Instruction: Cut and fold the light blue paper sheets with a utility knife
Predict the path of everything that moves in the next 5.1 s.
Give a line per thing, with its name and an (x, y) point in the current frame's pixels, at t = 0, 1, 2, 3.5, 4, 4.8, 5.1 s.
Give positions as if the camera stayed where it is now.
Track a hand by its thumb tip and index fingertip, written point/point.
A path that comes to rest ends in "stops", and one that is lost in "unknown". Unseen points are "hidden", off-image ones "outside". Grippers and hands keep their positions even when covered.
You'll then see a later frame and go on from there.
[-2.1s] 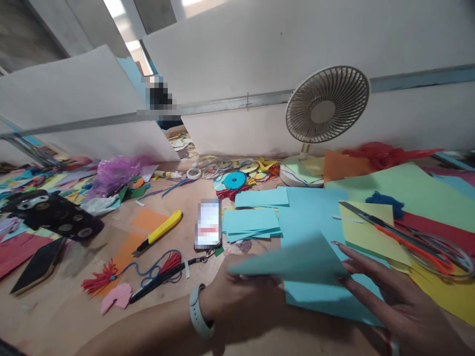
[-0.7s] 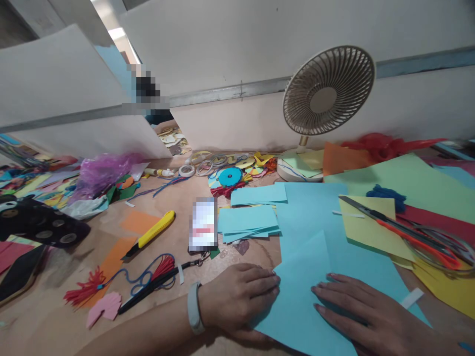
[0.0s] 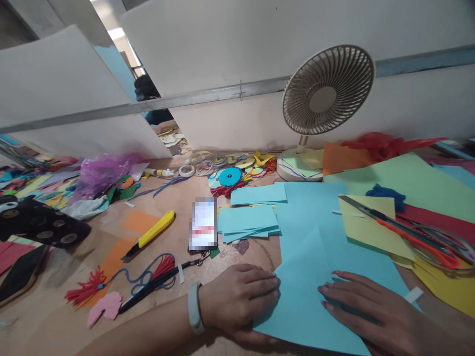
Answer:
small light blue paper sheet: (306, 295) (303, 275) (309, 263) (309, 261) (305, 261) (304, 282) (301, 278)
left hand: (283, 354)/(287, 298) (279, 277)/(261, 279) outside/(318, 300) (299, 355)/(320, 301) outside/(311, 298) outside/(270, 302) (247, 301)/(256, 272)
right hand: (364, 320)/(326, 313) (326, 287)/(338, 295) (323, 279)/(335, 286) (323, 274)/(336, 281) outside/(298, 282) outside/(336, 305) outside/(328, 297)

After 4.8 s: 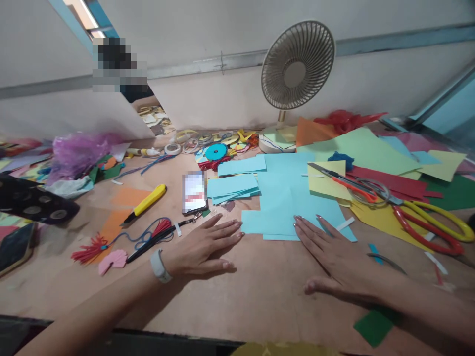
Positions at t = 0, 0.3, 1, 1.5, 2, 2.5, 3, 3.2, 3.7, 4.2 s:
small light blue paper sheet: (275, 220) (273, 217) (267, 218) (270, 217) (267, 221) stops
left hand: (233, 269)/(250, 234) (233, 236)/(239, 218) (254, 216)/(248, 220) (261, 223)/(253, 224) (263, 233)/(246, 229) (262, 237)/(237, 224) (256, 239)/(233, 234) (255, 241)/(236, 231) (246, 246)/(267, 234) (250, 286)/(266, 239)
right hand: (305, 285)/(295, 229) (296, 265)/(289, 223) (280, 233)/(278, 236) (283, 241)/(275, 239) (280, 241)/(269, 229) (281, 243)/(277, 230) (281, 244)/(276, 230) stops

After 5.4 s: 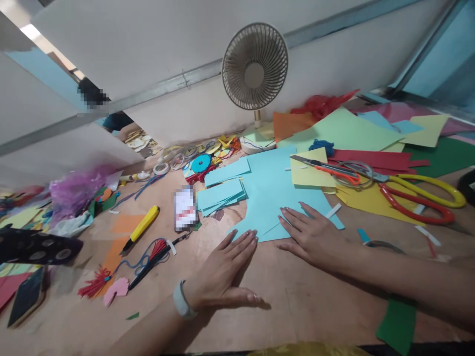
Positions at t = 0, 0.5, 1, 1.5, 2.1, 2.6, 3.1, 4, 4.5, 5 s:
small light blue paper sheet: (258, 220) (260, 221) (263, 217) (271, 222) (273, 221) (272, 221) (266, 218) stops
orange and black utility knife: (327, 169) (327, 169) (327, 169) (327, 169) (327, 169) (327, 169) hidden hidden (293, 262) (287, 263)
left hand: (260, 307)/(263, 241) (250, 285)/(253, 237) (270, 227)/(264, 201) unknown
right hand: (278, 242)/(278, 220) (296, 204)/(300, 197) (316, 178)/(312, 171) (287, 221)/(275, 202) (278, 209)/(269, 194) (277, 208)/(268, 193) unknown

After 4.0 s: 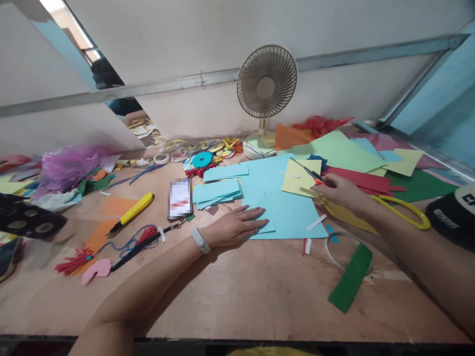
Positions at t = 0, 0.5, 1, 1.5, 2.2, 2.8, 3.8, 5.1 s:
orange and black utility knife: hidden (276, 262) (270, 261) (285, 260) (296, 214) (292, 221) (300, 227) (300, 229)
left hand: (255, 231)/(269, 222) (256, 232)/(269, 219) (257, 232)/(269, 217) (257, 232)/(270, 216) (259, 234)/(250, 215) (258, 234)/(255, 212) (260, 255)/(277, 229) (260, 261)/(277, 229)

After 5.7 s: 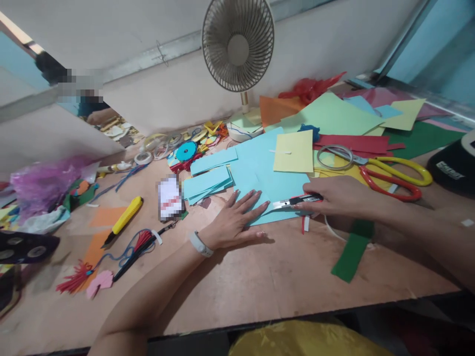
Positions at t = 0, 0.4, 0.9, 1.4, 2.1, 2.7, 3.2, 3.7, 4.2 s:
orange and black utility knife: (297, 201) (297, 195) (299, 195) (294, 194) (293, 193) (293, 195) (291, 198) (290, 201) (287, 204)
left hand: (266, 237)/(272, 204) (253, 215)/(261, 194) (256, 221)/(262, 194) (256, 222)/(261, 196) unknown
right hand: (295, 204)/(311, 202) (295, 197)/(307, 194) (298, 199)/(302, 192) (295, 198)/(296, 194) (297, 196)/(298, 191) (297, 198)/(290, 196) (296, 202)/(288, 200) (295, 204)/(286, 202) (292, 207)/(283, 205)

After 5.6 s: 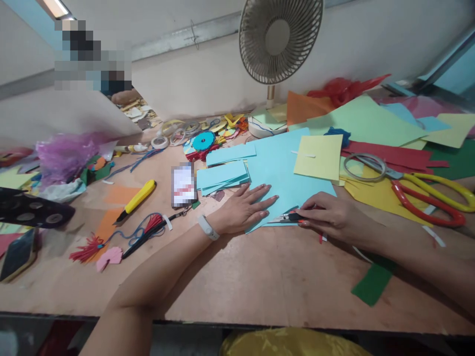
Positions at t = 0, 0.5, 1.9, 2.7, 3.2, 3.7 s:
orange and black utility knife: (295, 218) (292, 222) (286, 224) (283, 230) (280, 244) (325, 169)
right hand: (303, 223)/(290, 219) (300, 224)/(289, 220) (295, 229)/(283, 226) (291, 233)/(280, 229) (294, 241)/(281, 237) (323, 177)/(317, 167)

